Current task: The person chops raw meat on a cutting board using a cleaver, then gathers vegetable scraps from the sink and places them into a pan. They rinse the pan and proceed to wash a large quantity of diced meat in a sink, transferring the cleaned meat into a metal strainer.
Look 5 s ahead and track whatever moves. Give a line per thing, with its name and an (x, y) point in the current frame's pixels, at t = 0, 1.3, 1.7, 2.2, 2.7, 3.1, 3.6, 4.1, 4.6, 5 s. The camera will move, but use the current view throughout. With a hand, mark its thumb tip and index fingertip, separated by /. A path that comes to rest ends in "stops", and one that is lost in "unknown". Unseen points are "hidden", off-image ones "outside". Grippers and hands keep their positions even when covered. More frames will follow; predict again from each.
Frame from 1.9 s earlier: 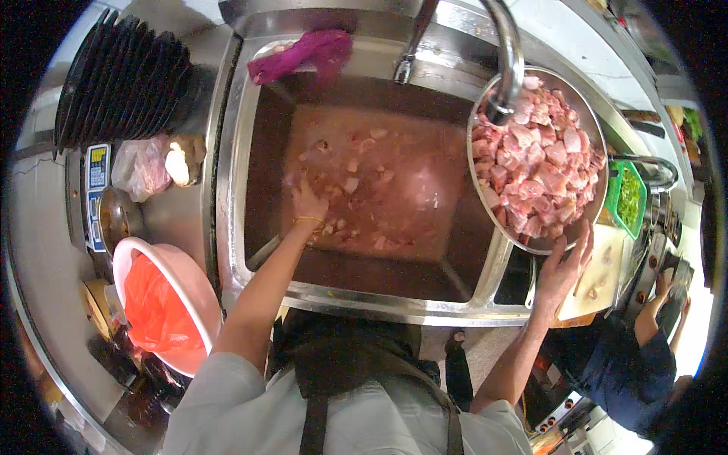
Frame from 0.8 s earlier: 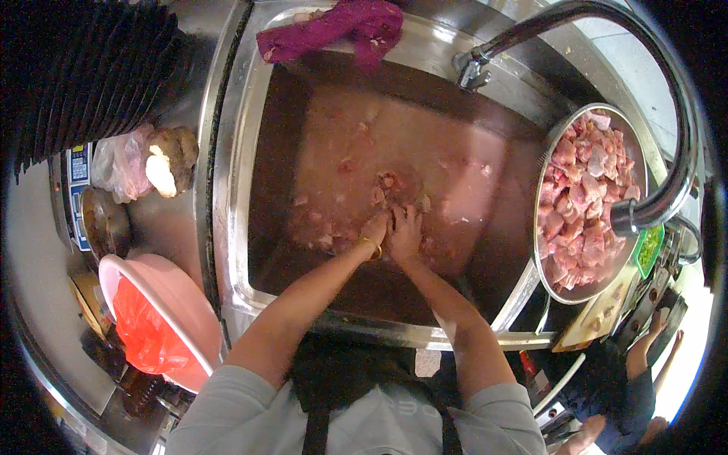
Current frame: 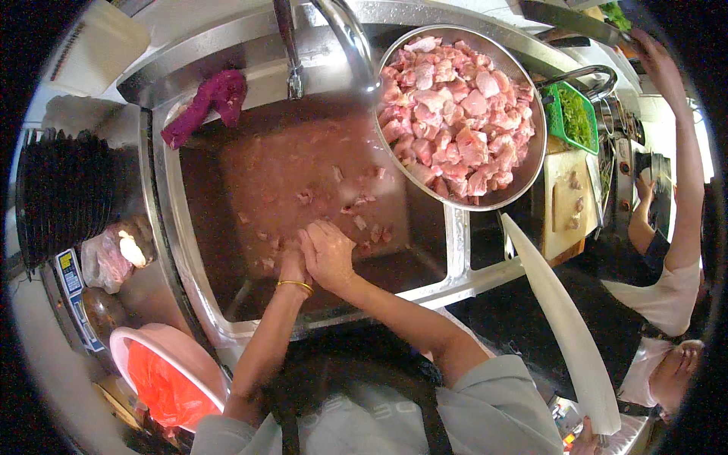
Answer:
handful of diced raw meat: hidden hidden hidden (338, 255) (307, 242) (359, 218) hidden hidden hidden hidden
left hand: (303, 232)/(314, 232) (308, 230)/(284, 212) (334, 227)/(324, 209) (329, 232)/(340, 236) (297, 225)/(311, 225) (352, 199)/(364, 187) (386, 206)/(363, 178) (275, 190)/(252, 186) (284, 184)/(257, 158) (267, 170)/(277, 169)
right hand: (304, 234)/(311, 239) (326, 149)/(325, 128) (371, 207)/(380, 192) (330, 240)/(336, 239) (304, 220)/(314, 227) (366, 194)/(367, 196) (510, 98)/(525, 81) (366, 186)/(358, 161) (311, 150)/(328, 134) (275, 179)/(278, 165)

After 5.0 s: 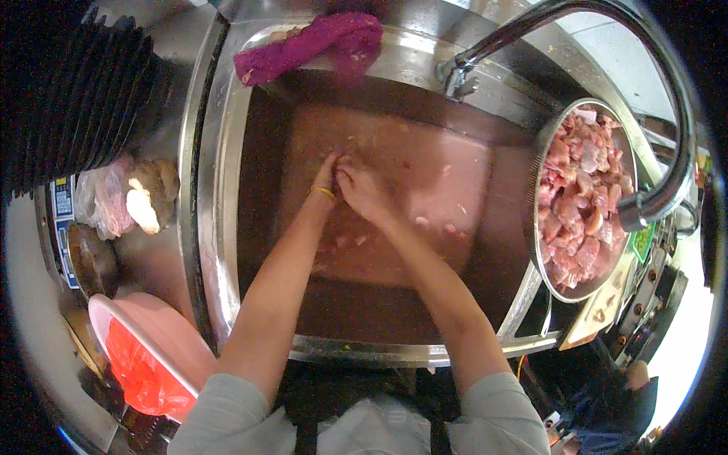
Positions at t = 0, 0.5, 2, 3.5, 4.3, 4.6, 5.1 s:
handful of diced raw meat: (339, 174) (299, 211) hidden hidden (322, 189) (321, 145) (320, 187)
left hand: (338, 150)/(348, 153) (311, 202)/(305, 203) (374, 226)/(381, 231) (346, 249)/(335, 243) (326, 185)/(312, 175) (313, 135)/(322, 137) (300, 167)/(315, 173)
right hand: (347, 165)/(353, 150) (409, 215)/(412, 199) (374, 240)/(378, 241) (416, 239)/(417, 221) (384, 148)/(412, 136) (330, 130)/(348, 115) (356, 172)/(355, 150)

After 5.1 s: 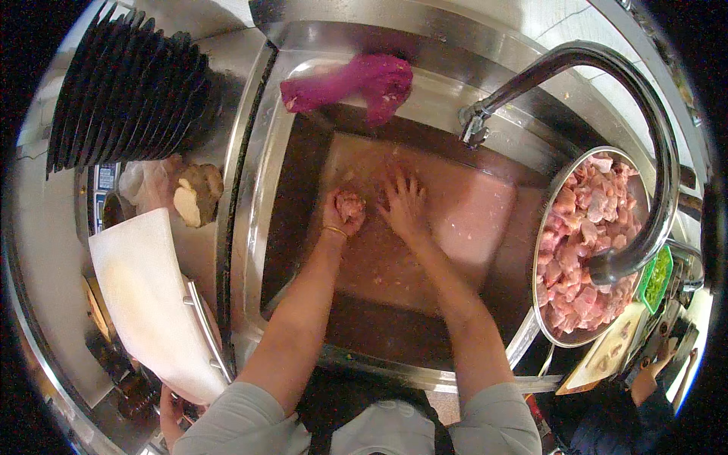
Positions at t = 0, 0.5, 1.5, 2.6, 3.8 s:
handful of diced raw meat: (350, 207) (344, 240) (574, 292) hidden hidden
left hand: (334, 186)/(347, 194) (328, 218)/(338, 232) (576, 258)/(575, 244) (456, 267)/(455, 238) (386, 246)/(378, 239)
right hand: (385, 198)/(386, 177) (350, 187)/(350, 177) (600, 288)/(607, 264) (556, 332)/(583, 318) (399, 233)/(398, 229)

